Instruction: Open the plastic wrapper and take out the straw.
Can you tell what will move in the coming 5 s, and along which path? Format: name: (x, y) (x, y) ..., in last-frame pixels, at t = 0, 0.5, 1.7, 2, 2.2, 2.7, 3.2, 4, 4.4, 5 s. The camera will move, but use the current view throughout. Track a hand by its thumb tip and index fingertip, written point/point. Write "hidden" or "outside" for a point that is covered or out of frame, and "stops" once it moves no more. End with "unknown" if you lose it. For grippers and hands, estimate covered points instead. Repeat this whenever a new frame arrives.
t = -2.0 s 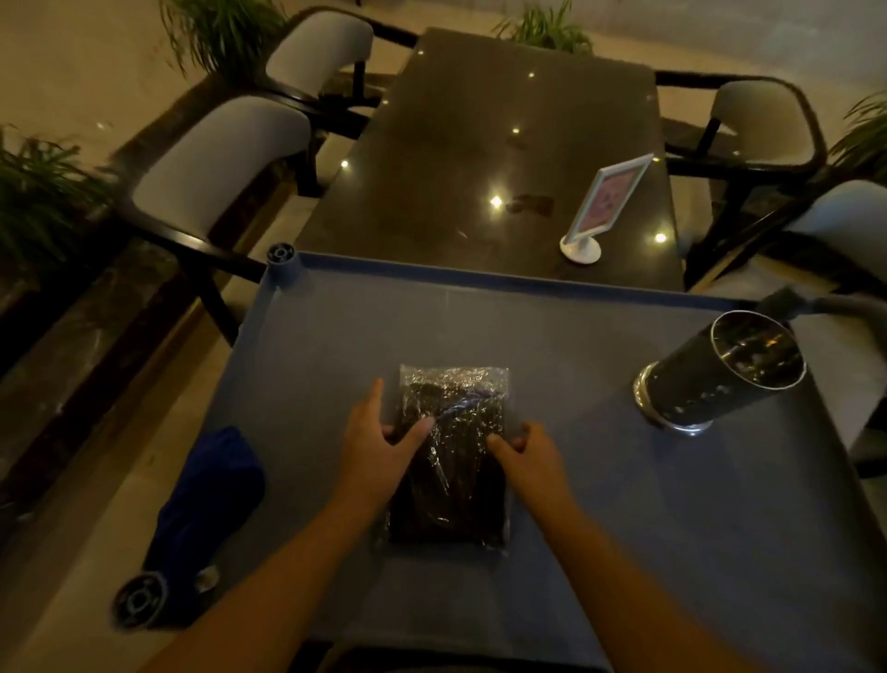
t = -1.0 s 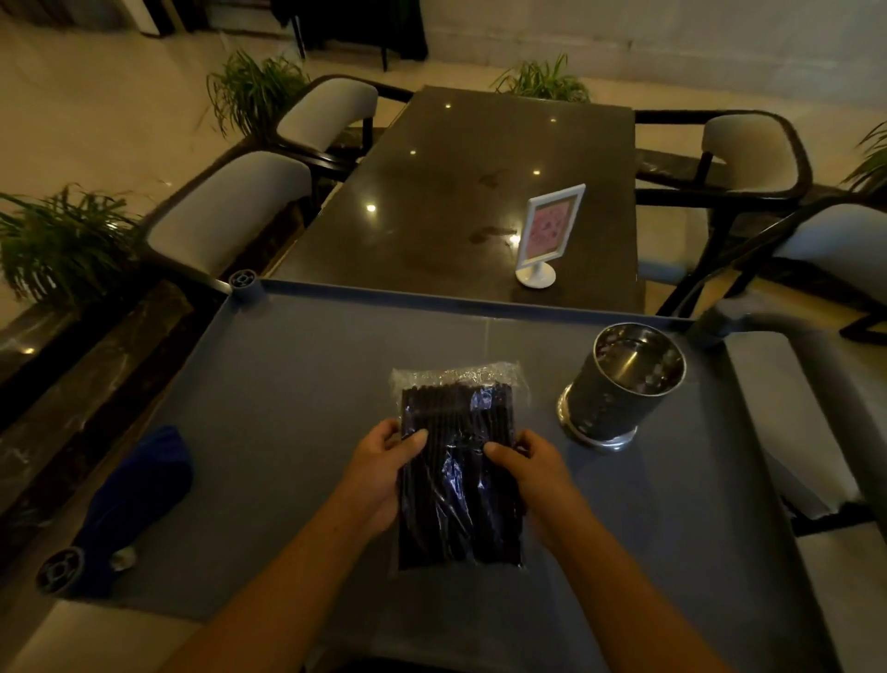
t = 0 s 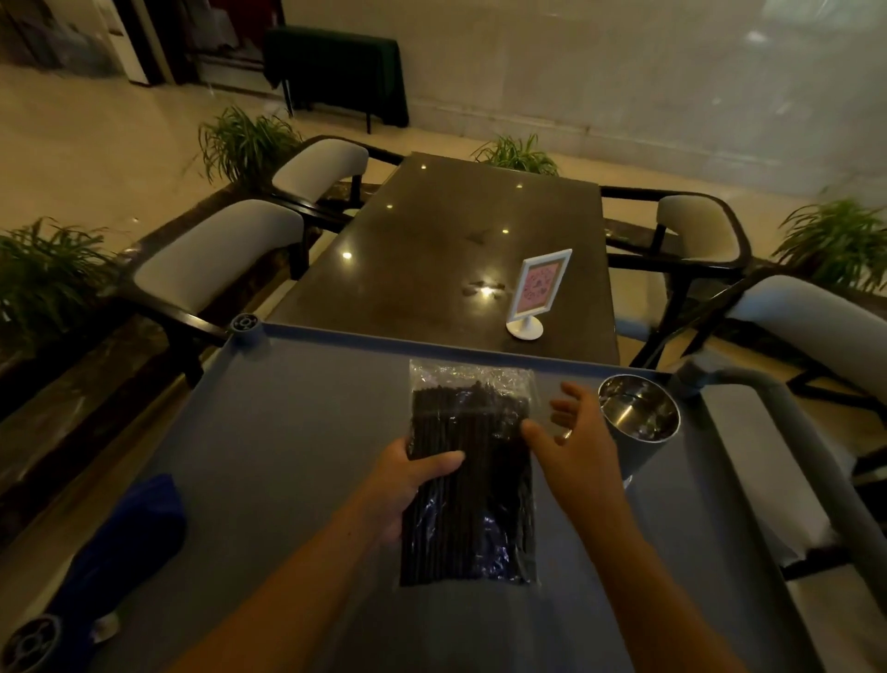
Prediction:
clear plastic wrapper: (471, 473) (453, 504) (464, 501) (466, 501) (468, 503) (474, 501) (477, 505) (490, 526) (498, 536) (490, 543)
large bundle of black straws: (468, 484) (440, 512) (452, 511) (458, 513) (462, 519) (469, 522) (470, 528) (482, 554) (490, 569) (480, 580)
left hand: (464, 465)/(456, 445) (446, 436)/(463, 438) (480, 470)/(473, 438) (477, 487)/(466, 451) (476, 495)/(466, 458) (479, 501)/(466, 463) (476, 505)/(466, 467) (489, 536)/(478, 495) (488, 554)/(485, 512) (480, 567)/(479, 516)
right hand: (522, 422)/(557, 382) (394, 429)/(428, 392) (442, 399)/(450, 400) (466, 378)/(471, 385) (481, 366)/(482, 370) (495, 335)/(496, 346) (489, 332)/(492, 337) (497, 338)/(504, 342) (492, 345)/(503, 347) (457, 324)/(474, 320)

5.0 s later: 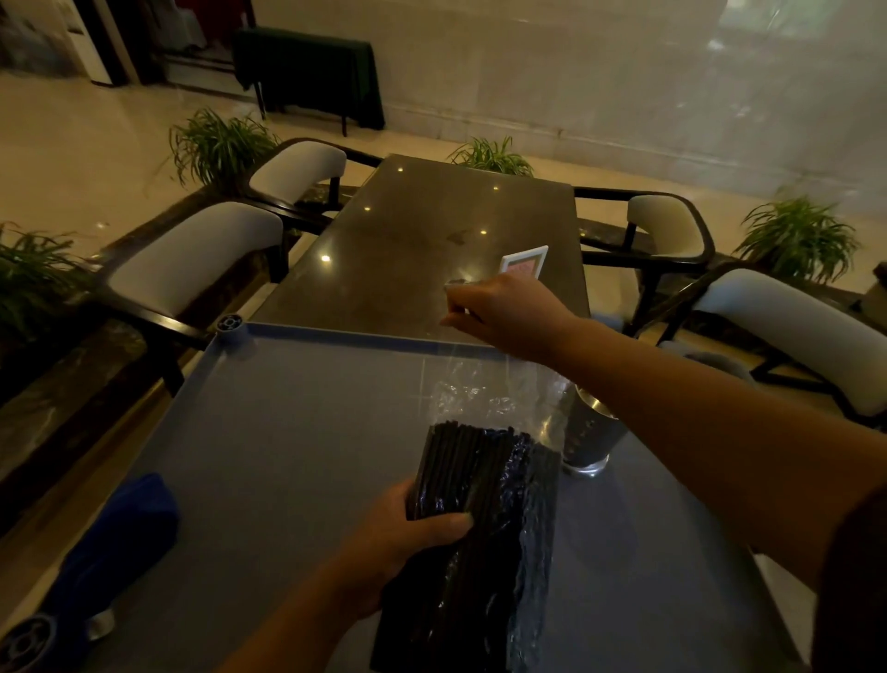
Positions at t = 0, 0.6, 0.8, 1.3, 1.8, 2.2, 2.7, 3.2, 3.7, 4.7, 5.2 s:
clear plastic wrapper: (480, 513) (458, 464) (460, 448) (493, 434) (509, 439) (519, 440) (484, 424) (515, 418) (579, 402) (621, 406) (637, 408)
large bundle of black straws: (471, 548) (456, 500) (461, 481) (499, 462) (519, 467) (526, 463) (489, 445) (527, 433) (625, 419) (654, 395) (664, 387)
left hand: (472, 533)/(468, 492) (451, 497)/(446, 456) (463, 479)/(451, 442) (504, 475)/(487, 429) (516, 476)/(490, 427) (552, 495)/(507, 420) (504, 433)/(483, 406) (476, 377)/(512, 394) (541, 439)/(564, 359) unknown
right hand: (443, 313)/(458, 310) (531, 306)/(539, 293) (512, 402)/(516, 394) (494, 458)/(502, 416) (533, 444)/(518, 426) (520, 446)/(506, 410) (541, 466)/(552, 397) (513, 478)/(516, 400) (585, 468)/(590, 392) unknown

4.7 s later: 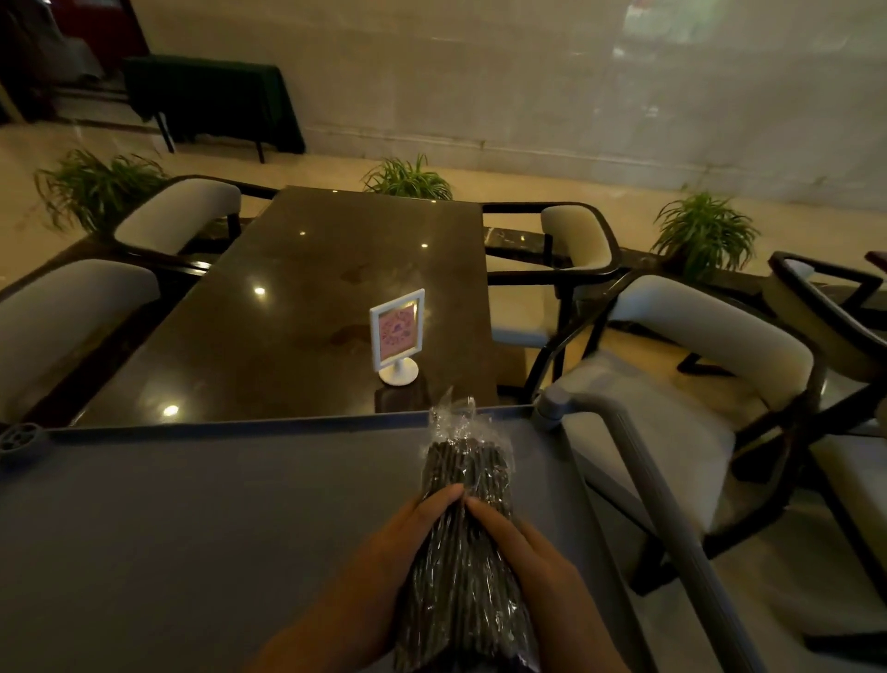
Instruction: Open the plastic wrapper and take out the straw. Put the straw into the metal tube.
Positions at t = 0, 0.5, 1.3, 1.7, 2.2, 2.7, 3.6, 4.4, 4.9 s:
clear plastic wrapper: (413, 557) (452, 531) (444, 512) (453, 474) (450, 485) (445, 489) (443, 462) (462, 419) (402, 355)
large bundle of black straws: (420, 576) (455, 549) (449, 518) (453, 482) (448, 495) stops

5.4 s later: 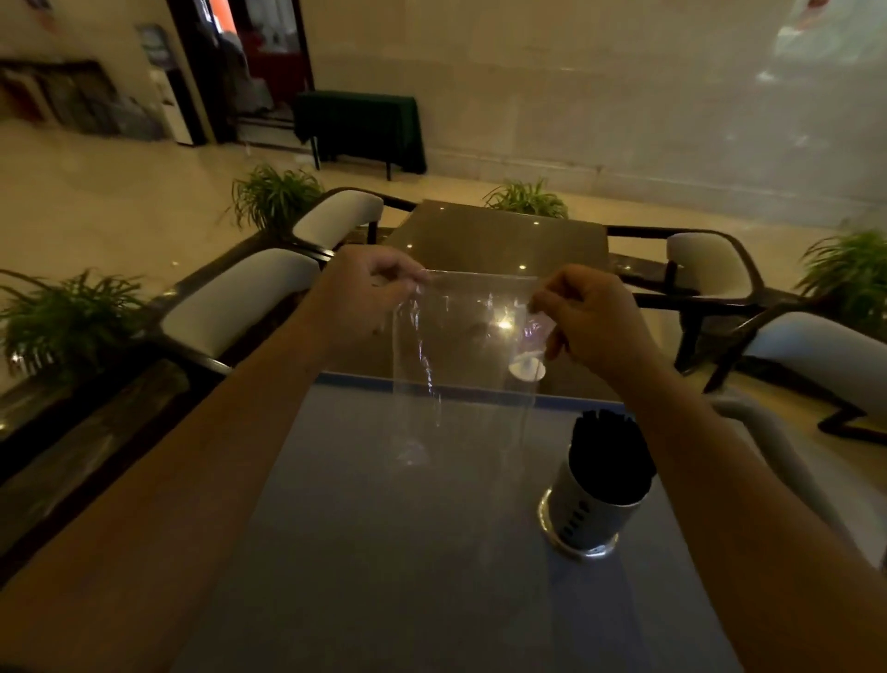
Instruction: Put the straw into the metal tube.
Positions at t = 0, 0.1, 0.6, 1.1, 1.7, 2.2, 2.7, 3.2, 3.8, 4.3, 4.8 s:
clear plastic wrapper: (464, 368) (443, 361) (377, 393) (395, 519) (397, 525) (408, 510) stops
large bundle of black straws: (611, 457) (611, 457) (611, 457) (611, 457) (611, 457) (611, 457) (611, 457) (611, 457) (598, 462) (595, 473) (591, 472)
left hand: (412, 279)/(426, 272) (389, 281)/(403, 276) (331, 405)/(346, 399) (347, 594)/(361, 559) (401, 559)/(407, 477) (384, 587)/(401, 483) (461, 458)/(464, 451) (625, 498)/(572, 396) (590, 499)/(576, 440) (592, 489)/(586, 444) (579, 483)/(583, 442)
right hand: (536, 293)/(536, 301) (515, 302)/(512, 304) (462, 428)/(449, 429) (451, 605)/(437, 590) (408, 565)/(404, 478) (428, 586)/(417, 487) (464, 484)/(464, 458) (650, 484)/(684, 451) (591, 501)/(605, 441) (594, 476)/(601, 451) (595, 477)/(603, 457)

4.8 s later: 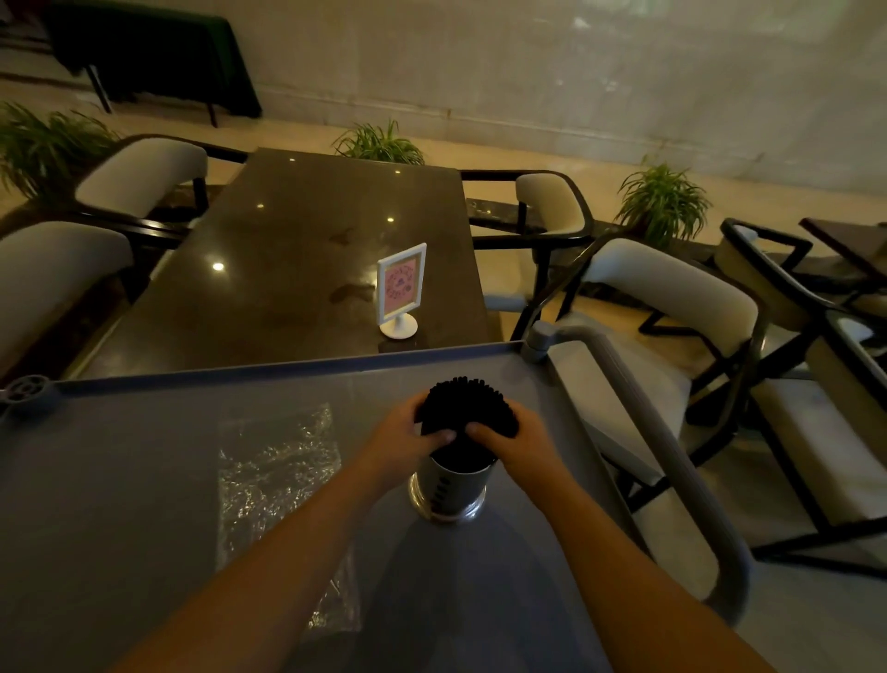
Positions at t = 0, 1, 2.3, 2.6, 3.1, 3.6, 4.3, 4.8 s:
large bundle of black straws: (464, 420) (464, 414) hidden hidden (491, 422) stops
handful of black straws: hidden (517, 372) (462, 383) (425, 391) (434, 414) (446, 476) (423, 466) (371, 431)
left hand: (455, 434)/(453, 393) (469, 420)/(460, 384) (471, 347)/(467, 325) (426, 343)/(438, 341) (486, 385)/(474, 383) (503, 456)/(483, 481) (476, 457)/(469, 461) (381, 397)/(380, 405)
right hand: (468, 425)/(473, 403) (495, 363)/(496, 372) (534, 353)/(516, 348) (502, 388)/(492, 371) (466, 432)/(435, 426) (464, 468)/(427, 467) (466, 478)/(444, 482) (488, 483)/(474, 487)

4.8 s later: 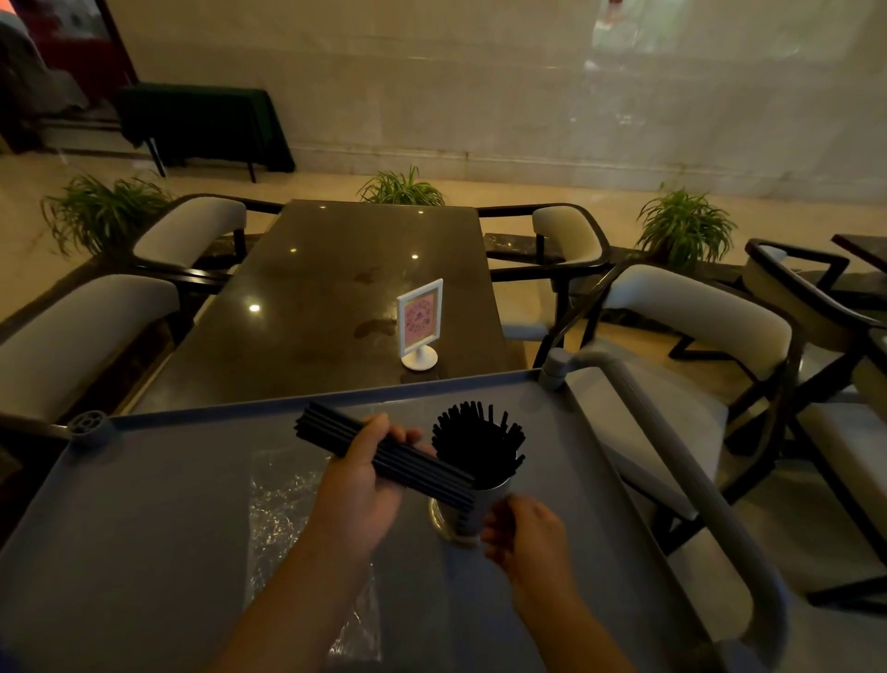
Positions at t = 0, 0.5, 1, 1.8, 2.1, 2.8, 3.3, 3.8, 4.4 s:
large bundle of black straws: (478, 443) (478, 443) (494, 430) (475, 439) (471, 443) (468, 445) (459, 451) (455, 453) (463, 468)
handful of black straws: (385, 455) (402, 423) (447, 427) hidden hidden hidden hidden hidden hidden
handful of black straws: hidden hidden hidden hidden hidden hidden (503, 435) (518, 415) (570, 361)
left hand: (395, 422)/(393, 430) (417, 399)/(420, 402) (473, 424)/(472, 412) (464, 458)/(452, 416) (476, 487)/(461, 415) (467, 466)/(462, 425) (469, 461)/(462, 433) (476, 454)/(444, 397) (437, 382)/(449, 410)
right hand: (502, 508)/(488, 512) (497, 482)/(518, 443) (456, 478)/(488, 426) (451, 482)/(489, 420) (470, 455)/(481, 440) (466, 452)/(468, 435) (487, 421)/(479, 433) (526, 370)/(504, 378) (606, 290)/(598, 289)

